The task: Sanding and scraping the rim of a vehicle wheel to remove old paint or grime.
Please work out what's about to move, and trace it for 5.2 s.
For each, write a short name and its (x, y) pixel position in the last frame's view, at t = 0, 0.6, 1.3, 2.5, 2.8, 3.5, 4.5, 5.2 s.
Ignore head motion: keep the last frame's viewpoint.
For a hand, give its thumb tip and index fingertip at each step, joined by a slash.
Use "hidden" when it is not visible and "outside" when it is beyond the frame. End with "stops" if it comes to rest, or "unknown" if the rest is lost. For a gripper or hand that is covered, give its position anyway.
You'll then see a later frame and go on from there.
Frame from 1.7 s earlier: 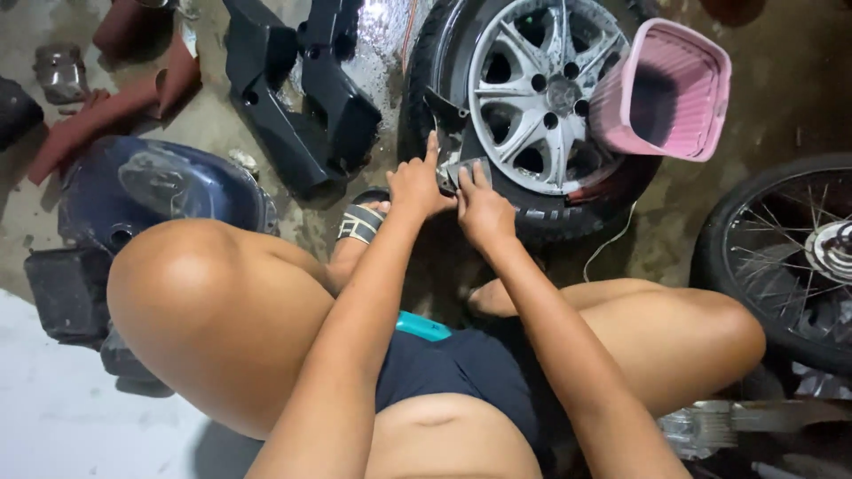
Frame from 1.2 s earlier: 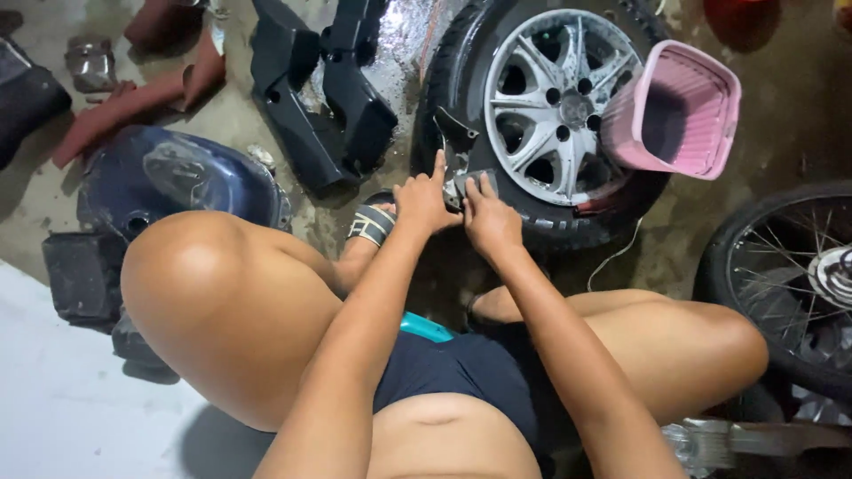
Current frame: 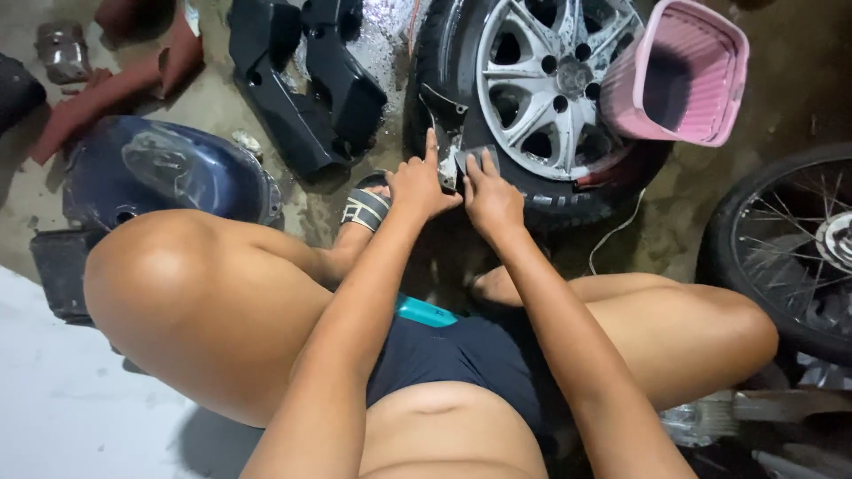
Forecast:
folded gray sandpaper: (477, 162) (475, 165) (478, 149) (475, 144) (476, 145) (477, 147) (472, 159) (468, 159)

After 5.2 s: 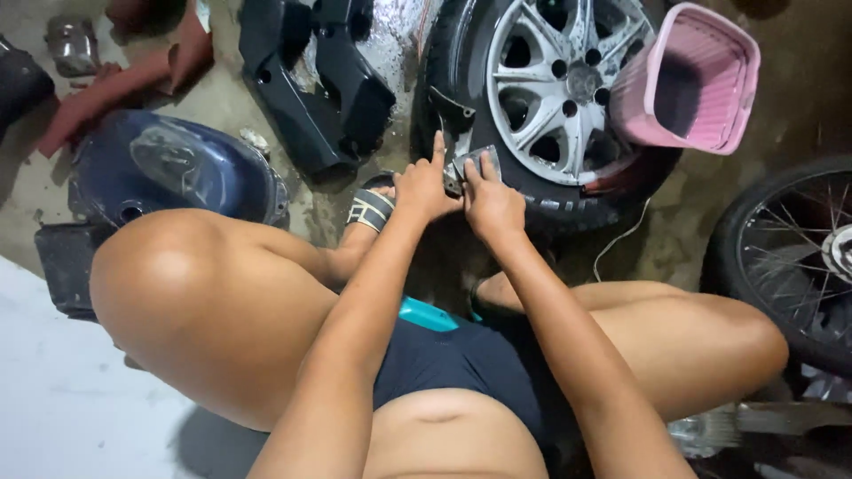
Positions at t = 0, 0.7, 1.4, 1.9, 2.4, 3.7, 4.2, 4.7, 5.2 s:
black angular plastic cover piece: (454, 136) (455, 136) (455, 133) (455, 134) (454, 134) outside (437, 9) (421, 8) outside
folded gray sandpaper: (477, 164) (479, 155) (479, 143) (477, 155) (475, 148) (473, 137) (474, 138) (473, 136) (510, 127)
left hand: (464, 202)/(438, 133) (463, 203)/(437, 134) (462, 203)/(440, 132) (463, 203)/(438, 133) (455, 198)/(439, 133) (405, 27)/outside (409, 48)/(423, 9) (419, 96)/(419, 15) (464, 90)/outside
right hand: (467, 188)/(466, 163) (467, 175)/(468, 151) (466, 161)/(467, 136) (468, 175)/(466, 151) (466, 169)/(464, 149) (467, 160)/(474, 136) (468, 162)/(474, 138) (465, 157)/(473, 135) (504, 164)/(523, 117)

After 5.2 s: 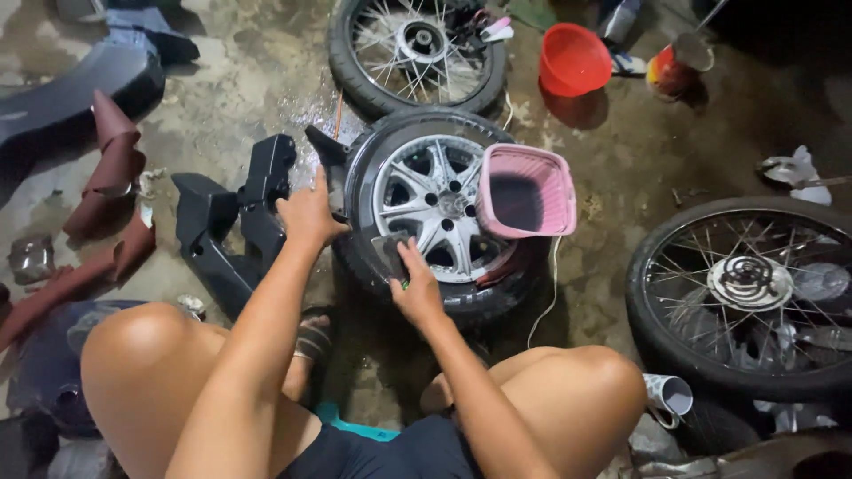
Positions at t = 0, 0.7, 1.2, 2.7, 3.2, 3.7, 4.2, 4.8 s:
black angular plastic cover piece: (333, 166) (403, 128) (384, 113) (348, 195) (356, 229) stops
folded gray sandpaper: (390, 253) (456, 201) (447, 128) (390, 207) (381, 247) (366, 250) stops
left hand: (349, 233)/(320, 168) (438, 204)/(381, 124) (420, 183)/(366, 109) (373, 247)/(339, 204) (359, 284)/(346, 230) stops
right hand: (394, 282)/(399, 244) (452, 240)/(466, 183) (447, 142)/(472, 111) (394, 228)/(399, 200) (391, 266)/(385, 243) (375, 268)/(366, 249) stops

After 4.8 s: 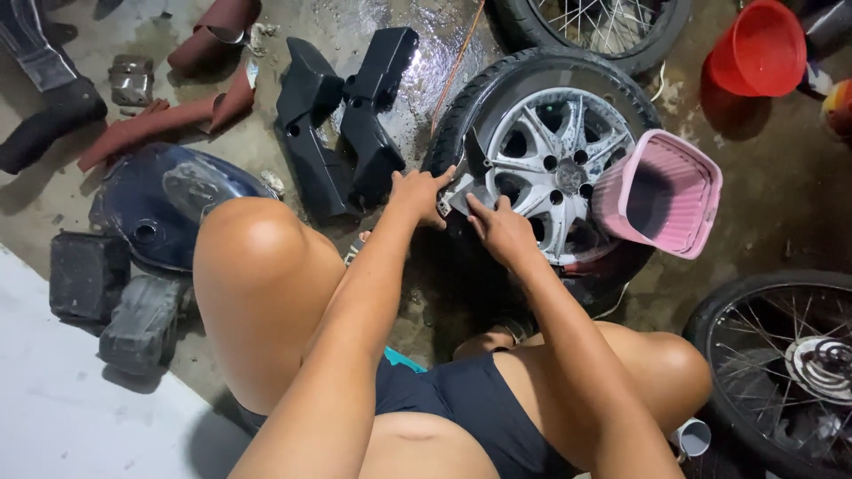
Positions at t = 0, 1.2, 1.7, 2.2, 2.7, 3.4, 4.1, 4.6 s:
right hand: (471, 218)/(468, 195) (459, 221)/(455, 197) (463, 220)/(458, 199) (466, 225)/(461, 204) (465, 218)/(461, 196) (463, 219)/(454, 200) (461, 220)/(449, 198) (464, 224)/(451, 205)

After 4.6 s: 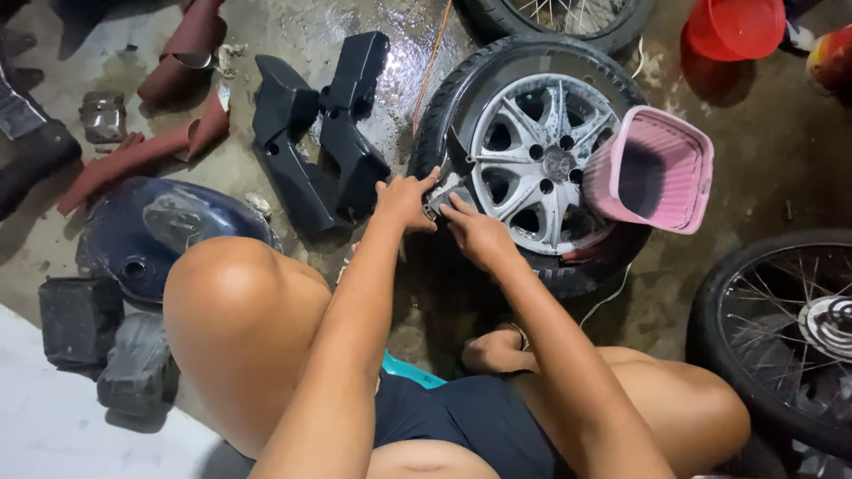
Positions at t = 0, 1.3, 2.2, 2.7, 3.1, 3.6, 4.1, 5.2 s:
folded gray sandpaper: (454, 204) (466, 201) (460, 195) (460, 197) (463, 189) (459, 193) (458, 198) (462, 191)
right hand: (453, 227)/(439, 209) (456, 223)/(452, 201) (448, 212)/(448, 190) (447, 215)/(447, 192) (450, 203)/(452, 181) (446, 209)/(447, 189) (443, 215)/(445, 189) (447, 208)/(447, 180)

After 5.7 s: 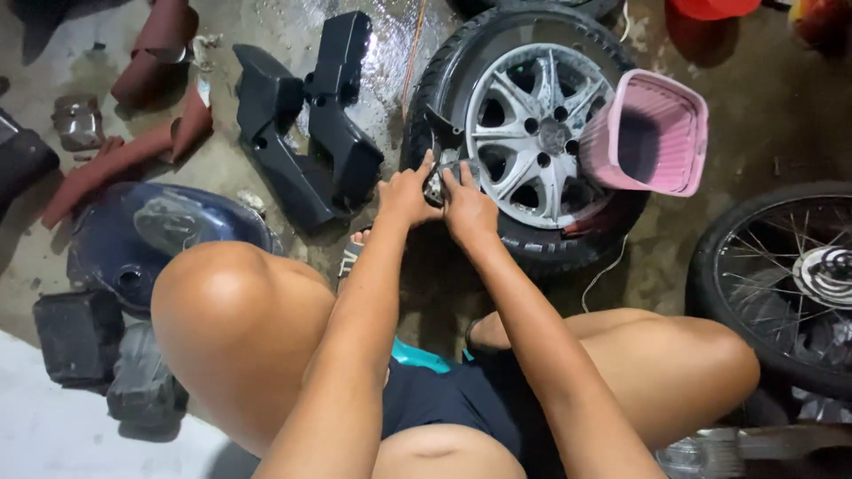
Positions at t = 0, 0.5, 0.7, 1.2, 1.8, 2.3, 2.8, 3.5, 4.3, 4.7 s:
black angular plastic cover piece: (445, 149) (446, 148) (444, 145) (445, 148) (445, 149) (444, 145) (447, 145) (449, 152) (456, 165) (454, 168)
folded gray sandpaper: (458, 176) (457, 181) (458, 173) (458, 177) (456, 174) (463, 163) (459, 178) (456, 172) (471, 189) (471, 193)
left hand: (445, 213)/(429, 152) (447, 214)/(431, 152) (448, 212)/(429, 152) (449, 215)/(431, 151) (451, 215)/(430, 153) (452, 210)/(431, 148) (449, 210)/(433, 148) (451, 216)/(434, 155) (460, 229)/(441, 168) (462, 229)/(440, 168)
right hand: (448, 200)/(444, 171) (449, 211)/(445, 177) (449, 206)/(445, 172) (449, 209)/(446, 174) (449, 207)/(447, 174) (454, 187)/(448, 161) (453, 206)/(446, 177) (458, 201)/(441, 181) (474, 203)/(472, 178) (478, 212)/(474, 194)

